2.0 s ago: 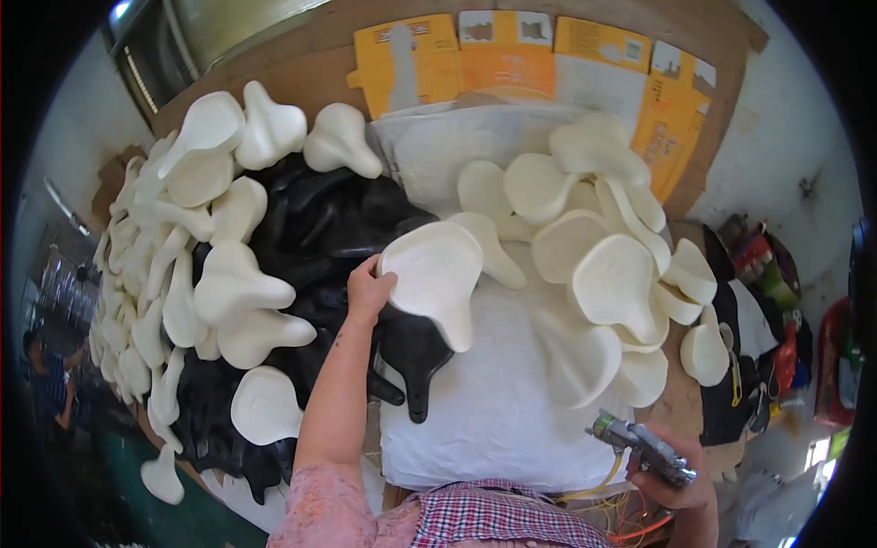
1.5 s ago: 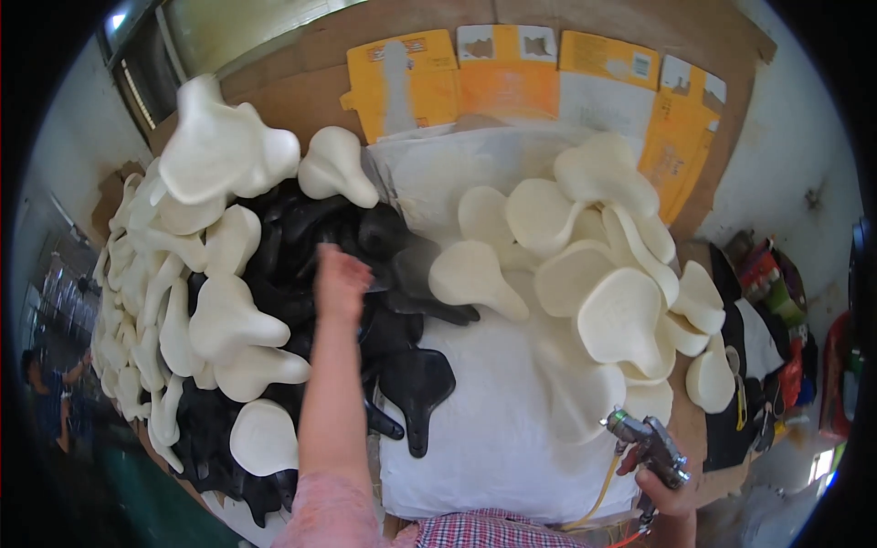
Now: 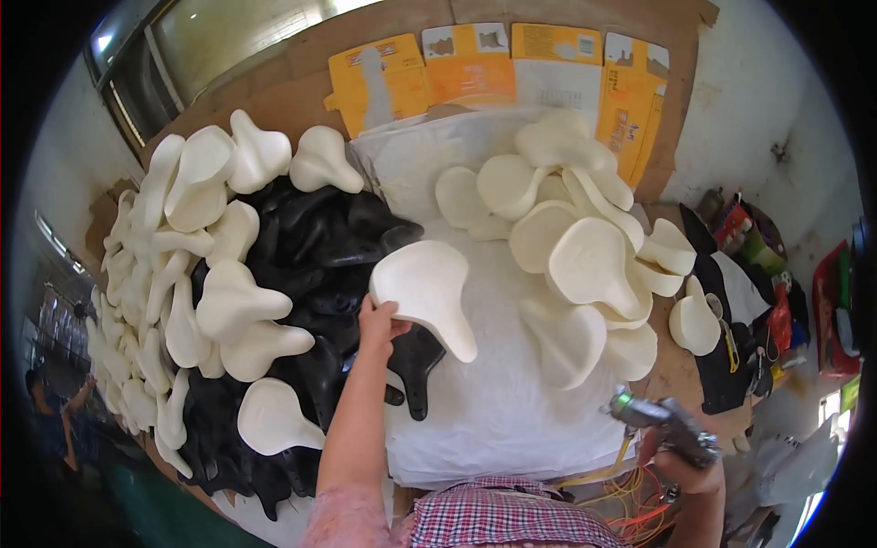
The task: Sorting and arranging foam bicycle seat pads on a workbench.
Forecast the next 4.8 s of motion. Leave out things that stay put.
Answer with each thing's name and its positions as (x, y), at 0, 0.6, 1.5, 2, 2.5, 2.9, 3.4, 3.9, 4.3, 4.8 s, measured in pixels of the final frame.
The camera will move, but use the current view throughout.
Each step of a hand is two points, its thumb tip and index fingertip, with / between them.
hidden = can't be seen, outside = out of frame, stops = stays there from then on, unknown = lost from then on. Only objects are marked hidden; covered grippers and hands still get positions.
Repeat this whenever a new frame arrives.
metal spray gun: (666, 425) (664, 446) (674, 465) (784, 360) (660, 370) (683, 356) (654, 341) (644, 350) (654, 332) (649, 327)
white foam seat pad: (567, 341) (545, 355) (414, 332) hidden hidden hidden hidden hidden hidden hidden
white foam seat pad: (595, 264) (595, 264) (595, 264) (496, 303) (495, 297) (491, 300) hidden hidden hidden hidden
white foam seat pad: (540, 236) (540, 236) (540, 236) (540, 236) (540, 236) (540, 236) (529, 248) (452, 276) (257, 109) hidden
white foam seat pad: (510, 185) (510, 185) (510, 185) (510, 185) (510, 185) (510, 185) (510, 185) (510, 185) (510, 185) (505, 221)
left hand: (395, 305)/(389, 292) (569, 348)/(563, 332) (381, 374)/(379, 359) (458, 346)/(444, 314) (470, 323)/(453, 308) (463, 326)/(455, 309) (521, 263)/(538, 242) (413, 304)/(403, 294) (352, 186)/(358, 184) (500, 271)/(485, 261)
right hand: (653, 468)/(655, 412) (648, 478)/(662, 430) (659, 502)/(670, 439) (774, 396)/(784, 345) (659, 400)/(651, 357) (676, 393)/(672, 339) (652, 363)/(648, 327) (643, 382)/(635, 336) (651, 358)/(645, 322) (645, 350)/(639, 319)

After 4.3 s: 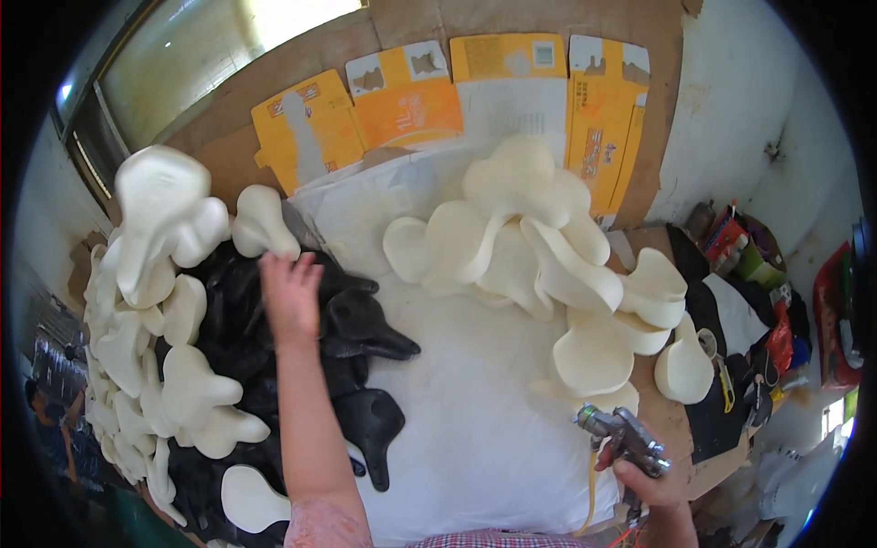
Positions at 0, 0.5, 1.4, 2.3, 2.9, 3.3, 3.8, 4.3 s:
metal spray gun: (625, 438) (621, 429) (610, 514) (576, 442) (577, 433) (587, 421) (593, 455) (620, 415)
white foam seat pad: (459, 240) (459, 287) (446, 387) (264, 316) hidden hidden hidden hidden
white foam seat pad: hidden hidden (372, 320) (372, 320) (372, 341) (141, 228) hidden hidden
white foam seat pad: (517, 179) (517, 179) (517, 179) (517, 179) (517, 179) (517, 179) (423, 295) (203, 201)
left hand: (279, 268)/(290, 259) (459, 338)/(444, 325) (425, 414)/(409, 392) (269, 360)/(266, 346) (359, 376)/(342, 352) (281, 285)/(295, 275) (397, 310)/(390, 297) (226, 254)/(233, 244)
right hand: (616, 473)/(616, 423) (611, 462)/(610, 415) outside/(601, 501) (568, 483)/(564, 419) (565, 477)/(560, 419) (579, 460)/(581, 400) (583, 494)/(585, 438) (615, 451)/(615, 396)

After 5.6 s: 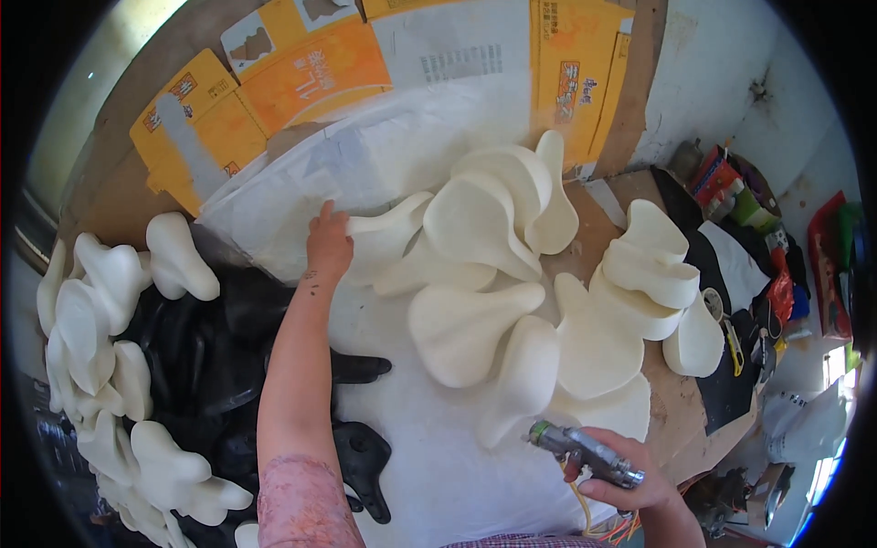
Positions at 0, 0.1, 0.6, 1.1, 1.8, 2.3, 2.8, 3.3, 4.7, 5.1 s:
metal spray gun: (586, 453) (579, 465) (583, 495) (624, 531) (619, 493) (603, 464) (535, 476) stops
white foam seat pad: (381, 236) (382, 238) (318, 335) (277, 423) hidden hidden hidden hidden hidden hidden
white foam seat pad: (466, 330) (466, 330) (466, 330) (466, 330) (466, 330) (424, 354) (408, 483) (534, 537) outside (694, 531)
left hand: (343, 240)/(343, 216) (346, 246)/(346, 221) (303, 375)/(283, 349) (312, 425)/(333, 406) (189, 309)/(204, 281) (401, 362)/(367, 347) (384, 496)/(354, 472) (482, 535)/(453, 478) outside/(572, 510) (657, 546)/(675, 490)
right hand: (582, 493)/(576, 439) (576, 504)/(568, 450) (577, 535)/(571, 481) outside/(617, 517) (608, 531)/(613, 483) (593, 493)/(601, 449) (538, 514)/(536, 463) (574, 502)/(551, 458) outside/(626, 513) (708, 529)/(712, 500)

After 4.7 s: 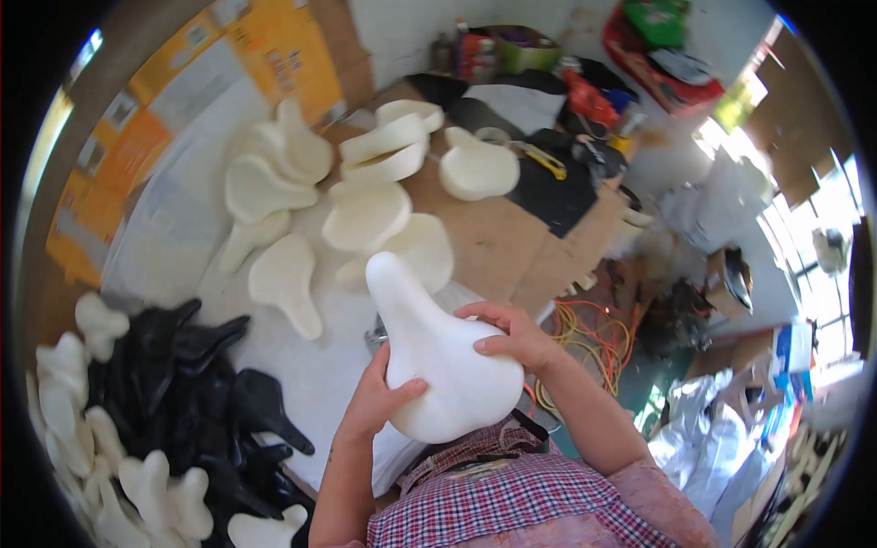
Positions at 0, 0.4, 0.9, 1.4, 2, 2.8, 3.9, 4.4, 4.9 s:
metal spray gun: (378, 336) (378, 336) (378, 336) (378, 336) (378, 336) (391, 345) (415, 300) (396, 241) (344, 177)
white foam seat pad: (444, 362) (574, 308) (742, 190) (753, 172) hidden hidden hidden hidden hidden
white foam seat pad: (285, 279) (285, 279) (285, 279) (285, 279) (285, 279) (275, 274) (280, 320) (90, 335) hidden
left hand: (427, 386)/(410, 340) (532, 338)/(528, 285) (562, 262)/(552, 246) (511, 271)/(504, 264) (533, 264)/(516, 249) (318, 328)/(286, 319) (296, 356)/(283, 346) (151, 364)/(154, 352) (290, 235)/(289, 244)
right hand: (477, 347)/(458, 316) (603, 303)/(587, 276) (751, 198)/(761, 200) (752, 179)/(763, 184) (580, 272)/(574, 262) (418, 372)/(398, 337) (471, 320)/(422, 289) (438, 278)/(413, 243) (394, 226)/(379, 198)

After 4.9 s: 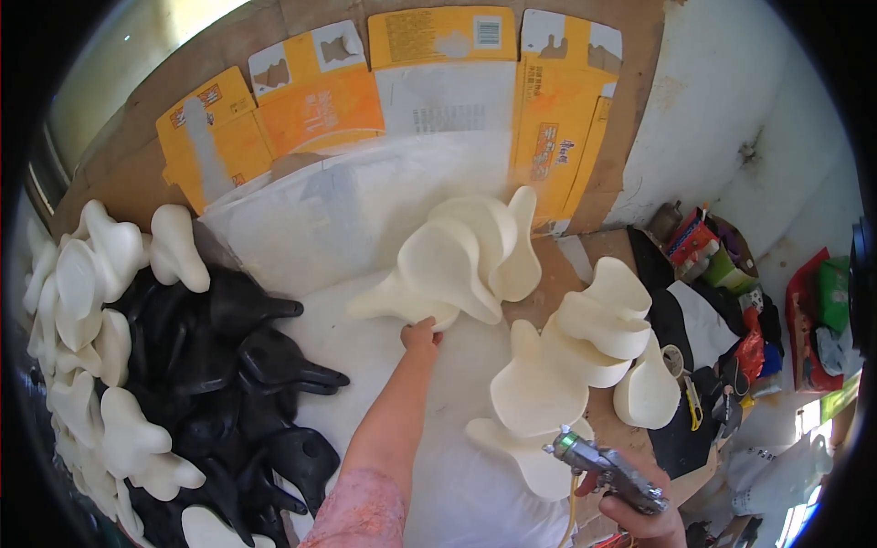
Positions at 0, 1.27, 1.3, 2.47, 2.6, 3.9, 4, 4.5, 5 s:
metal spray gun: (610, 470) (568, 504) (558, 507) (592, 467) (597, 456) (636, 414) (653, 404) (657, 487) (696, 479)
white foam seat pad: (445, 267) (445, 267) (445, 267) (121, 109) (103, 184) hidden hidden hidden hidden
white foam seat pad: (478, 229) (478, 229) (478, 229) (478, 229) (477, 249) hidden hidden hidden hidden
white foam seat pad: (518, 258) (518, 258) (518, 258) (518, 258) (518, 258) (481, 257) (496, 261) (377, 280) hidden
left hand: (430, 319)/(423, 322) (357, 300)/(344, 277) (364, 308)/(350, 285) (436, 248)/(480, 215) (459, 249)/(495, 229) (457, 258)/(443, 237) (458, 268)/(449, 246) (310, 300)/(298, 291) (545, 300)/(523, 307)
right hand: (597, 506)/(596, 455) (566, 524)/(568, 477) (562, 524)/(562, 478) (570, 498)/(571, 461) (574, 494)/(576, 454) (616, 467)/(612, 433) (633, 466)/(628, 426) (626, 525)/(627, 477) (654, 509)/(654, 473)

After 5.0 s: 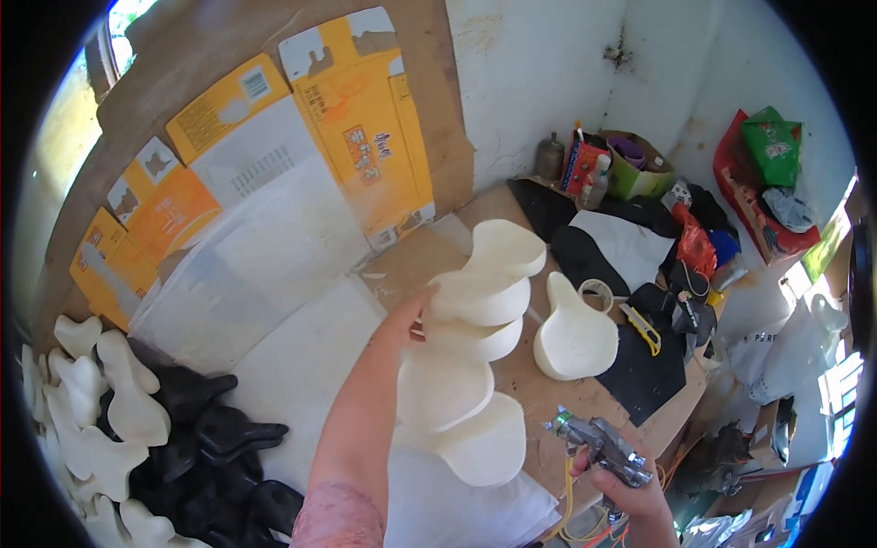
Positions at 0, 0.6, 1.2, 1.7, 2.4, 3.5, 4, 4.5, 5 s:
metal spray gun: (603, 447) (520, 525) outside outside (471, 527) (642, 544) (668, 544) (695, 522) outside
white foam seat pad: (478, 297) (335, 452) (312, 470) (228, 460) hidden hidden hidden hidden hidden
white foam seat pad: (474, 337) (411, 420) (361, 479) (361, 479) (58, 415) hidden hidden hidden hidden
white foam seat pad: (443, 386) (443, 386) (443, 386) (443, 386) (443, 386) (443, 386) (429, 381) (126, 386) hidden
white foam seat pad: (480, 441) (480, 441) (480, 441) (480, 441) (480, 441) (480, 441) (480, 441) (480, 441) (463, 430)
left hand: (431, 287)/(423, 299) (338, 477)/(312, 468) (317, 476)/(300, 468) (266, 481)/(256, 469) (98, 471)/(92, 451) (376, 393)/(366, 382) (395, 405)/(379, 385) (204, 410)/(208, 394) (456, 458)/(452, 449)
right hand: (593, 477)/(590, 431) outside/(512, 512) outside/(539, 547) outside/(519, 533) (479, 544)/(463, 518) outside/(635, 529) outside/(656, 526) outside/(690, 493) outside/(656, 544)

